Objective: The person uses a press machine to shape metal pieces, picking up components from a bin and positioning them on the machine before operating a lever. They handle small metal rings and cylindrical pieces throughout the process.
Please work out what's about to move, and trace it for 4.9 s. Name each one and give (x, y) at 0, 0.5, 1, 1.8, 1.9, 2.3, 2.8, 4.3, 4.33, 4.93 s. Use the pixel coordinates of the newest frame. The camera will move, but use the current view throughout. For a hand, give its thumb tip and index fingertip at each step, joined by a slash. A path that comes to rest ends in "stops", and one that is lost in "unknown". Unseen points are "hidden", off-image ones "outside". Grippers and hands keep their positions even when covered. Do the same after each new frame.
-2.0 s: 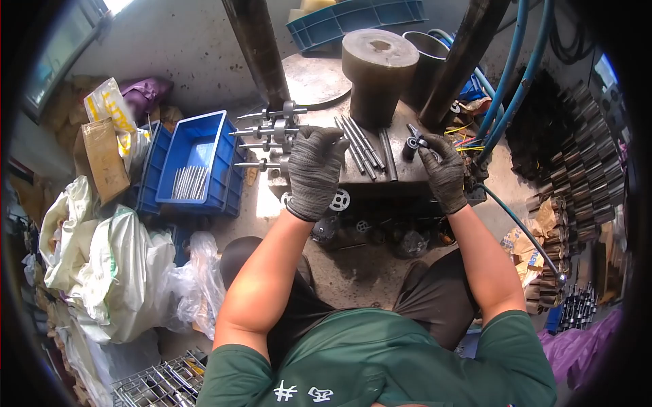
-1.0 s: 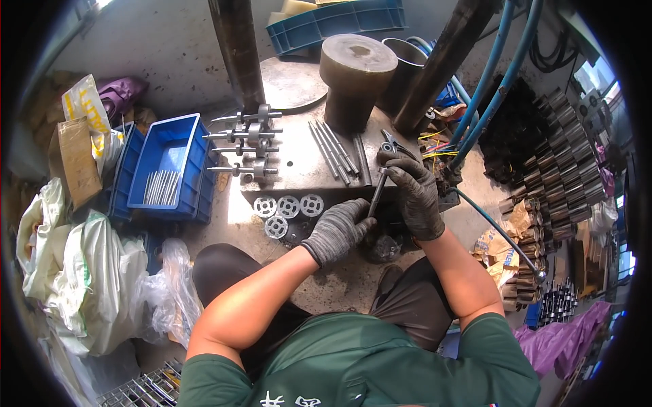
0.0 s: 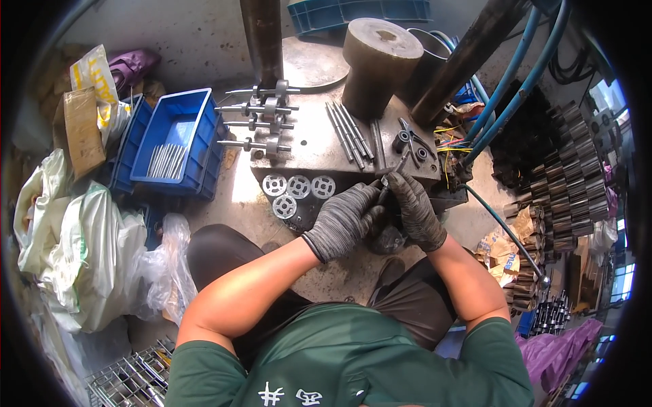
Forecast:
steel shaft: (393, 175) (383, 168) (375, 169) (365, 170) (364, 170) (363, 205) (387, 252) (393, 199) (393, 198) (381, 191)
perforated metal rotor disc: (323, 187) (323, 187) (323, 185) (304, 181) (303, 182) (321, 201) (380, 214) (387, 31) stops
left hand: (380, 211)/(379, 198) (341, 231)/(340, 228) (288, 196)/(285, 181) (292, 176)/(294, 179) (291, 176)/(293, 179) (290, 176)/(295, 179) (347, 232)/(350, 228) (403, 216)/(403, 220) (402, 213)/(403, 217) (385, 193)/(386, 193)
right hand: (392, 178)/(379, 183) (383, 179)/(376, 163) (344, 184)/(346, 180) (313, 191)/(311, 180) (313, 190)/(312, 180) (314, 210)/(324, 191) (394, 211)/(380, 205) (463, 64)/(456, 58) (471, 76)/(467, 70) (525, 263)/(528, 256)

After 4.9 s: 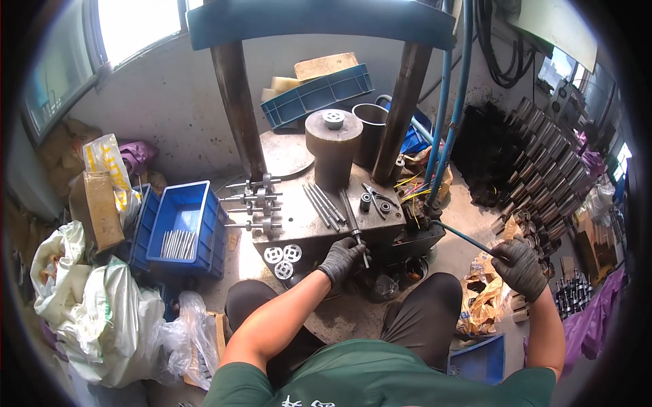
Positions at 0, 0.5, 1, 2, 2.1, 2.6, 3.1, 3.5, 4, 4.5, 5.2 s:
steel shaft: (361, 245) (328, 180) (314, 99) (325, 94) (321, 94) (323, 96) (325, 95) (325, 96) (319, 98) (325, 107) (324, 107)
dark steel tube: (348, 212) (275, 164) (273, 62) (310, 56) (306, 57) (314, 56) (317, 54) (318, 58) stops
blue press lever with ball knob: (470, 239) (478, 201) (473, 195) (470, 248) (464, 255) (462, 258) (462, 255) (463, 249) (466, 223) (468, 231) (460, 257)
left hand: (364, 246)/(366, 246) (338, 179)/(324, 150) (314, 89)/(310, 81) (323, 96)/(321, 96) (317, 96)/(317, 97) (331, 98)/(332, 101) (334, 97)/(333, 99) (333, 97)/(333, 98) (331, 95)/(324, 95) (317, 89)/(320, 91) (320, 89)/(325, 93)
right hand: (496, 260)/(497, 254) (488, 155)/(500, 131) (481, 148)/(482, 148) (476, 292)/(479, 284) (468, 304)/(475, 300) (470, 306)/(476, 307) (473, 302)/(478, 302) (480, 294)/(479, 284) (498, 214)/(500, 198) (498, 242)/(496, 227) (467, 308)/(475, 308)

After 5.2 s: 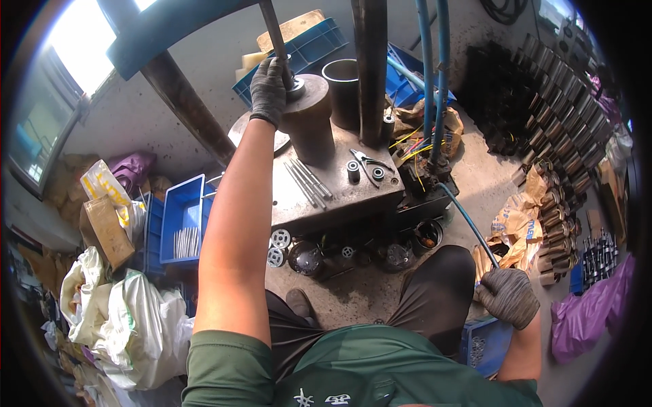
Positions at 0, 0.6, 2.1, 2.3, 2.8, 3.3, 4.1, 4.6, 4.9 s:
steel shaft: (287, 75) (289, 76) (291, 76) (291, 79) (327, 163) (357, 241) (329, 239) (219, 217) (223, 213)
perforated metal rotor disc: (294, 88) (294, 88) (294, 88) (295, 88) (302, 103) (359, 244) (332, 254) (226, 219) (235, 212)
dark steel tube: (272, 27) (274, 34) (277, 35) (273, 35) (285, 76) (339, 189) (332, 184) stops
blue press lever with ball knob: (472, 226) (472, 214) (484, 166) (481, 152) (484, 171) (490, 210) stops
left hand: (278, 58)/(285, 61) (282, 65)/(289, 64) (290, 61)/(294, 61) (290, 63)/(292, 60) (305, 96)/(301, 82) (345, 207)/(357, 218) (334, 244)/(337, 243) (206, 205)/(213, 207) (214, 214)/(220, 214)
right hand: (480, 290)/(489, 289) (488, 277)/(492, 260) (513, 107)/(513, 93) (493, 78)/(493, 69) (513, 120)/(513, 110) (399, 204)/(403, 187) (362, 205)/(362, 201) (354, 200)/(355, 197) (365, 183)/(359, 171)

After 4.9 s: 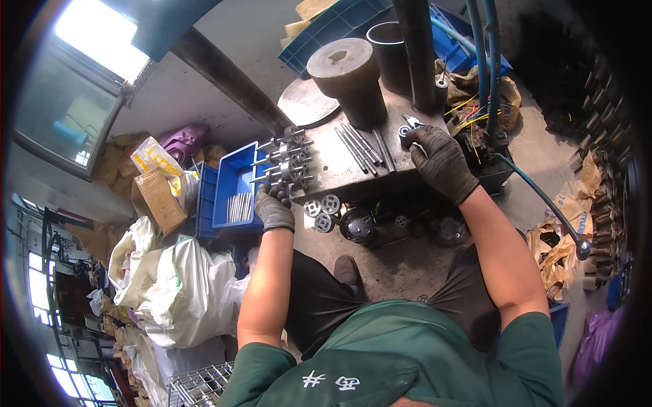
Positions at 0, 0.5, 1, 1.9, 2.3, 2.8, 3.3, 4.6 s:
steel shaft: (350, 151) (350, 151) (353, 161) (395, 183) (400, 182) (391, 171) (355, 200) hidden
left hand: (264, 180)/(271, 180) (363, 185)/(362, 161) (364, 182)/(355, 168) (397, 204)/(402, 195) (402, 208)/(403, 196) (393, 199)/(396, 186) (294, 195)/(292, 195) (326, 192)/(337, 190)
right hand: (416, 150)/(410, 137) (409, 141)/(407, 130) (410, 145)/(410, 136) (405, 153)/(398, 141) (403, 150)/(395, 151) (388, 168)/(380, 168) (360, 206)/(355, 190) (324, 233)/(321, 218)

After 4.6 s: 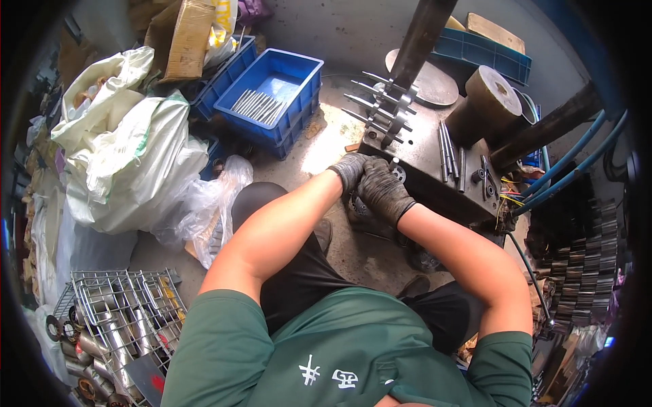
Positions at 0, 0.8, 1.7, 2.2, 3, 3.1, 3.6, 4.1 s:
steel shaft: hidden hidden (465, 215) (453, 216) (452, 213) (450, 212) (435, 211) (474, 110)
perforated metal rotor disc: hidden (403, 208) (497, 172) (517, 105) (505, 88) stops
dark steel tube: (463, 170) (463, 170) (463, 170) (463, 171) (460, 174) (459, 172) (452, 167) (428, 57)
blue press lever with ball knob: (532, 277) (532, 277) (532, 277) (532, 277) (532, 277) (532, 277) (532, 274) (557, 254)
left hand: (368, 156)/(379, 162) (383, 161)/(381, 165) (455, 235)/(458, 229) (456, 239)/(450, 240) (454, 222)/(452, 218) (456, 219)/(454, 210) (440, 217)/(444, 201) (478, 116)/(482, 91)
right hand: (361, 194)/(364, 178) (405, 202)/(400, 202) (493, 176)/(499, 167) (509, 111)/(520, 95) (529, 157)/(533, 143) (538, 213)/(542, 195) (540, 301)/(550, 291) (596, 234)/(608, 224)

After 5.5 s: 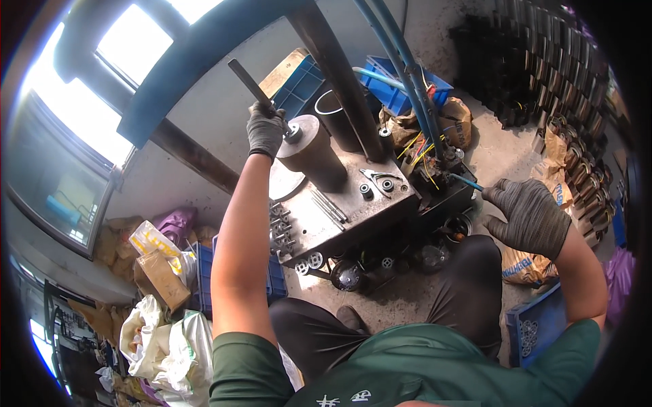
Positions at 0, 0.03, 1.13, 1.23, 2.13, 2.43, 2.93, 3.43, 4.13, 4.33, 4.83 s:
dark steel tube: (250, 83) (250, 84) (258, 82) (259, 82) (263, 88) (262, 88) (266, 91) (268, 92) (268, 90) (266, 89) (284, 120)
blue press lever with ball knob: (471, 184) (471, 184) (487, 208) (488, 208) (488, 207) (486, 207) (484, 203) (488, 205) (476, 156) (467, 140) (474, 139)
left hand: (275, 113)/(270, 107) (278, 112)/(272, 106) (287, 107)/(291, 107) (288, 106)/(290, 108) (287, 106)/(287, 107) (281, 108)/(285, 109) (284, 111)/(288, 112) (286, 112)/(289, 113) (286, 108)/(289, 107) (285, 109)/(288, 106) (297, 132)/(291, 123)
right hand: (491, 223)/(492, 195) (491, 224)/(491, 196) (502, 265)/(514, 261) (502, 264)/(513, 260) (507, 261)/(510, 254) (508, 265)/(511, 256) (508, 257)/(508, 246) (510, 258)/(507, 245) (475, 99)/(473, 85) (444, 65)/(447, 53) (458, 75)/(454, 65)

